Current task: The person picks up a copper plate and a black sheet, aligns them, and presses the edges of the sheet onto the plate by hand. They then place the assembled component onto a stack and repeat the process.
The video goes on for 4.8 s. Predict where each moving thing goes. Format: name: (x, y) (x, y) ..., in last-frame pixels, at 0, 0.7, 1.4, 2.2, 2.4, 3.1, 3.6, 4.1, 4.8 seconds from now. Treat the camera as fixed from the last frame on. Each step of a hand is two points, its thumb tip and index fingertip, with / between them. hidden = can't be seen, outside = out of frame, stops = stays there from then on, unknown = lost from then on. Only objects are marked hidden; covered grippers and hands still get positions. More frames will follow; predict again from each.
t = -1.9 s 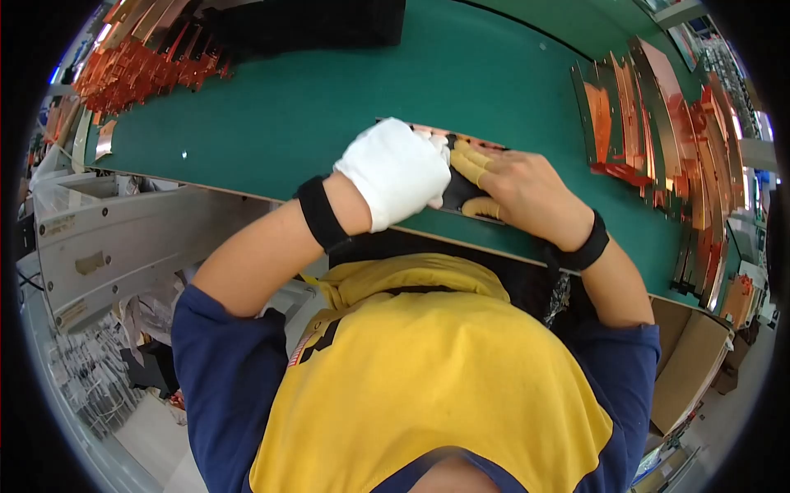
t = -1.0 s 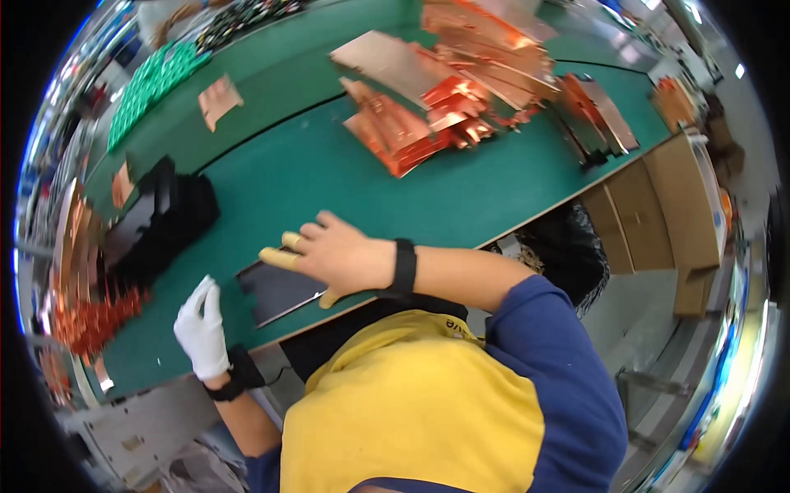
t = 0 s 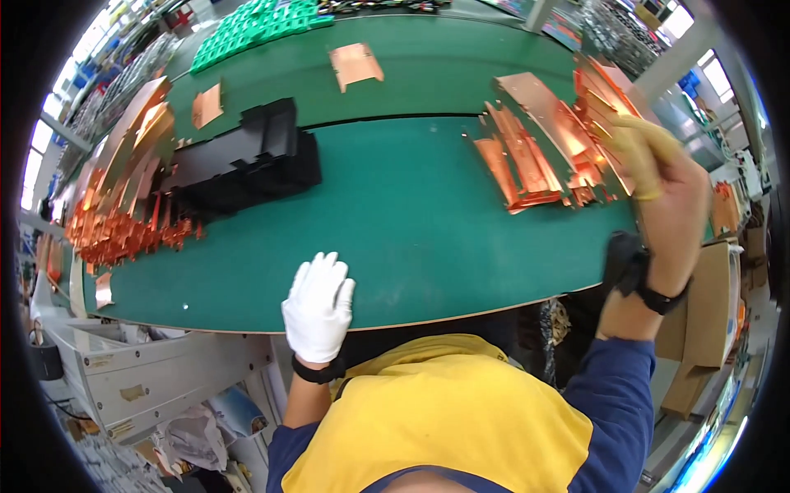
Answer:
bent copper plate: (355, 65) (362, 62) (375, 262) (350, 273) (348, 283) stops
notched black sheet: (228, 150) (228, 150) (239, 141) (366, 139) (362, 235) (342, 272) stops
left hand: (350, 281)/(347, 266) (334, 283)/(327, 273) (390, 307)/(390, 293) (350, 317)/(355, 298) (355, 317)/(364, 298) (353, 312)/(341, 285) (352, 313)/(341, 291) stops
right hand: (633, 139)/(629, 125) (400, 72)/(393, 71) (269, 106)/(273, 91) (445, 135)/(444, 127) (440, 217)/(439, 207) (414, 260)/(402, 246) (415, 259)/(398, 248) stops

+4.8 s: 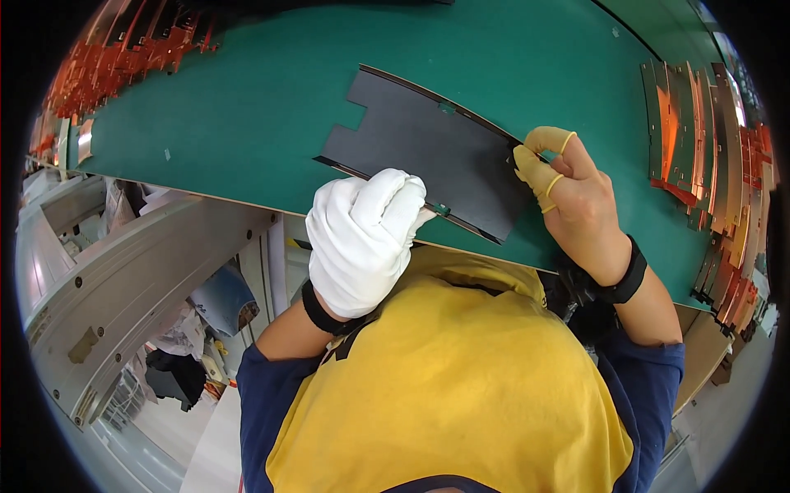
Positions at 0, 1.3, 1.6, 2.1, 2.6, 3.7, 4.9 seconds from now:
bent copper plate: (426, 166) (460, 140) (460, 144) (476, 144) (464, 143) (455, 145) (738, 266)
notched black sheet: (426, 153) (449, 140) (448, 145) (474, 145) (468, 142) (466, 152) (768, 262)
left hand: (417, 211)/(418, 186) (444, 202)/(429, 200) (444, 199)/(426, 206) (448, 184)/(443, 184) (464, 166)/(448, 140) (384, 198)/(379, 167) (713, 331)/(726, 272)
right hand: (531, 172)/(517, 155) (446, 84)/(455, 75) (395, 58)/(403, 45) (562, 194)/(560, 158) (493, 196)/(486, 138) (490, 203)/(488, 97) (700, 318)/(743, 334)

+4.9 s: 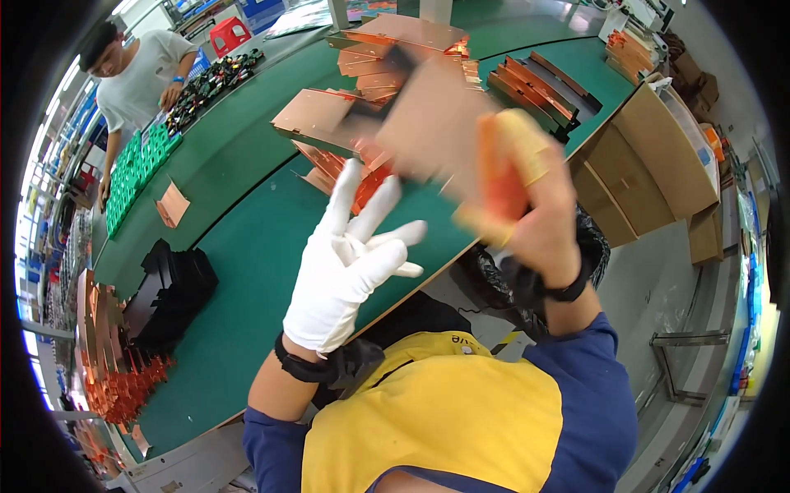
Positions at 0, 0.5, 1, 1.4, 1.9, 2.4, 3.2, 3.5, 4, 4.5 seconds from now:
bent copper plate: (434, 129) (542, 76) (546, 84) (546, 84) (546, 84) (546, 84) (546, 84) (546, 84) (546, 84) hidden
bent copper plate: (173, 205) (173, 205) (173, 205) (191, 190) (214, 171) (261, 342) (261, 331) (263, 334) (274, 339) (269, 342)
notched black sheet: (148, 286) (148, 286) (148, 286) (148, 286) (148, 286) (148, 286) (131, 270) (228, 248) (282, 307) (275, 288)
left hand: (379, 235)/(370, 190) (276, 325)/(263, 303) (247, 361)/(232, 351) (246, 369)/(232, 360) (246, 363)/(234, 357) (302, 351)/(299, 338) (299, 346)/(299, 338) (298, 353)/(298, 342) (307, 353)/(295, 345) (305, 355)/(280, 354)
right hand: (471, 199)/(506, 116) (554, 94)/(566, 78) (204, 212)/(216, 200) (208, 178)/(213, 171) (253, 162)/(262, 159) (270, 270)/(273, 262) (148, 223)/(147, 216) (268, 215)/(268, 211) (307, 267)/(302, 263) (310, 247)/(303, 243)

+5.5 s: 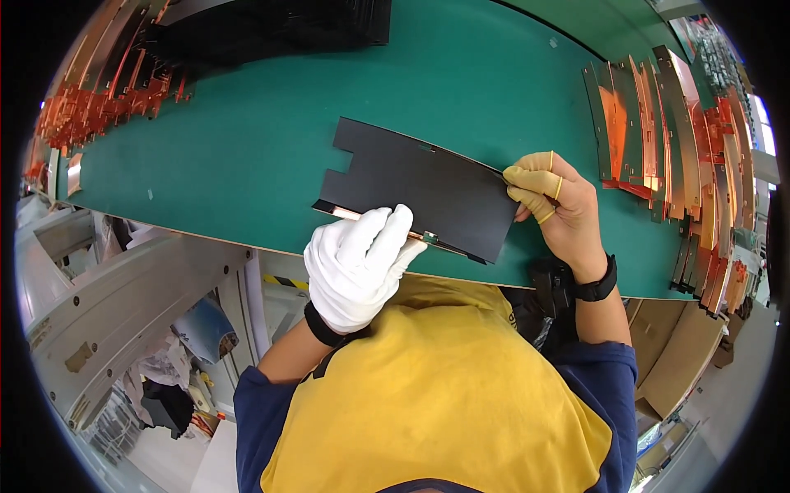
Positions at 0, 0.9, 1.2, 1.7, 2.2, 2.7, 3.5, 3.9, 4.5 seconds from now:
bent copper plate: (413, 203) (411, 202) (409, 203) (409, 202) (410, 204) (410, 205) (415, 198) (420, 191) (439, 187)
notched black sheet: (420, 187) (413, 190) (411, 190) (411, 192) (418, 195) (412, 195) (415, 190) (417, 187) (440, 185)
left hand: (407, 246)/(404, 211) (406, 250)/(402, 222) (407, 253)/(404, 223) (413, 246)/(403, 223) (414, 246)/(402, 224) (407, 249)/(398, 231) (412, 242)/(397, 233) (423, 239)/(402, 232) (422, 211)/(441, 132)
right hand: (513, 190)/(504, 178) (510, 195)/(501, 184) (510, 193)/(501, 183) (514, 188)/(505, 176) (512, 195)/(502, 179) (515, 204)/(499, 187) (502, 184)/(496, 169) (470, 158)/(468, 143) (530, 187)/(521, 166)

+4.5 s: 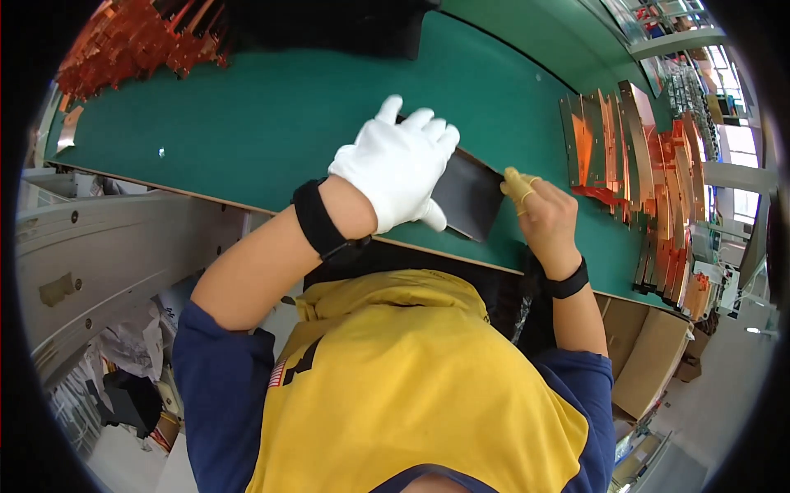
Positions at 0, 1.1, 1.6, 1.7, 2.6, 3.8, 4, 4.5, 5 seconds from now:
bent copper plate: (442, 185) (425, 182) (444, 191) (443, 192) (416, 206) (414, 205) stops
notched black sheet: (444, 182) (433, 184) (464, 189) (468, 193) (428, 196) (424, 193) (425, 191) (419, 196) (418, 196)
left hand: (424, 206)/(449, 140) (417, 218)/(432, 143) (414, 225)/(444, 105) (416, 223)/(447, 105) (408, 240)/(422, 216) (410, 236)/(418, 207) (410, 240)/(418, 212) (412, 243)/(418, 216) (409, 247)/(417, 219)
right hand: (512, 193)/(507, 174) (493, 189)/(490, 183) (535, 186)/(537, 178) (541, 189)/(542, 180) (505, 198)/(507, 187) (497, 204)/(497, 192) (497, 200)/(497, 190) (494, 203)/(492, 192) (493, 207)/(488, 196)

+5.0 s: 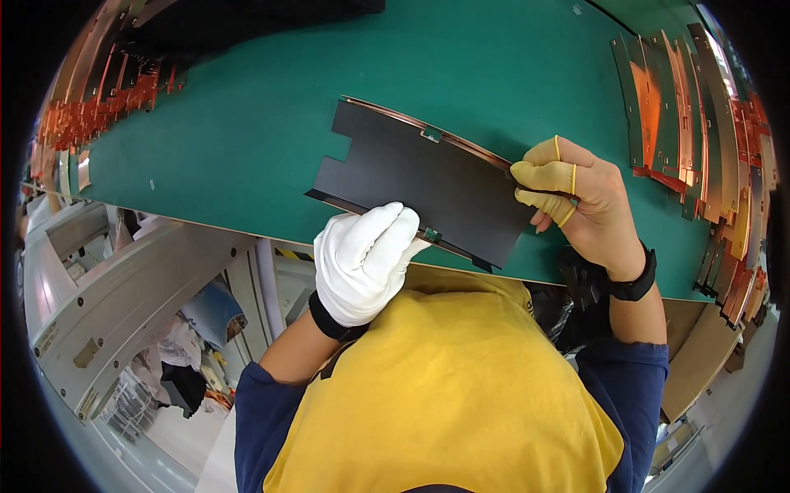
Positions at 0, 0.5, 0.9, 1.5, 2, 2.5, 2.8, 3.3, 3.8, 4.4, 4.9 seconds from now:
bent copper plate: (413, 190) (413, 188) (417, 186) (435, 170) (447, 169) (433, 167) (453, 163) (449, 166) (436, 160) (456, 179) (758, 285)
notched black sheet: (420, 182) (415, 181) (418, 178) (434, 166) (448, 163) (436, 164) (455, 161) (448, 163) (434, 158) (452, 175) (760, 285)
left hand: (418, 242)/(416, 215) (416, 245)/(415, 223) (418, 237)/(412, 229) (435, 230)/(421, 223) (440, 228)/(428, 225) (424, 206)/(410, 193) (397, 157)/(396, 149) (411, 177)/(398, 146) (374, 173)/(355, 136) (275, 108)/(276, 77) (382, 152)/(384, 114)
right hand: (522, 194)/(512, 181) (525, 195)/(505, 181) (541, 190)/(514, 171) (486, 128)/(487, 116) (435, 100)/(438, 87) (453, 145)/(467, 105) (497, 219)/(494, 160) (491, 219)/(481, 158) (515, 187)/(520, 162) (457, 226)/(474, 104) (745, 294)/(766, 292)

